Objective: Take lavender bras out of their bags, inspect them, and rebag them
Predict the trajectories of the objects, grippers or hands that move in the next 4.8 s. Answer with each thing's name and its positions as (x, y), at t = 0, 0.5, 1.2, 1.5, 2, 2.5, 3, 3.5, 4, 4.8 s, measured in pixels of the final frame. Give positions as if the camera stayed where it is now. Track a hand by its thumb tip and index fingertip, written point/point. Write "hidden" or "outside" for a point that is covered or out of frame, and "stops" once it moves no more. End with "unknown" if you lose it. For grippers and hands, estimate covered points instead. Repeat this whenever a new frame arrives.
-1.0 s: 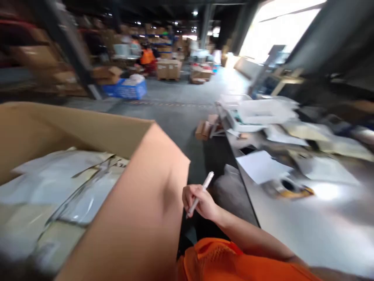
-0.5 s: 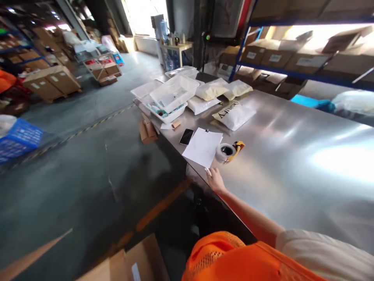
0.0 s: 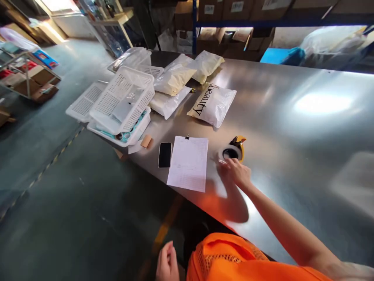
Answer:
white pen: (226, 162) (232, 147) (221, 141) stops
right hand: (226, 164)/(226, 161) (227, 138)/(221, 146) (209, 136)/(212, 140) (210, 138)/(212, 142) stops

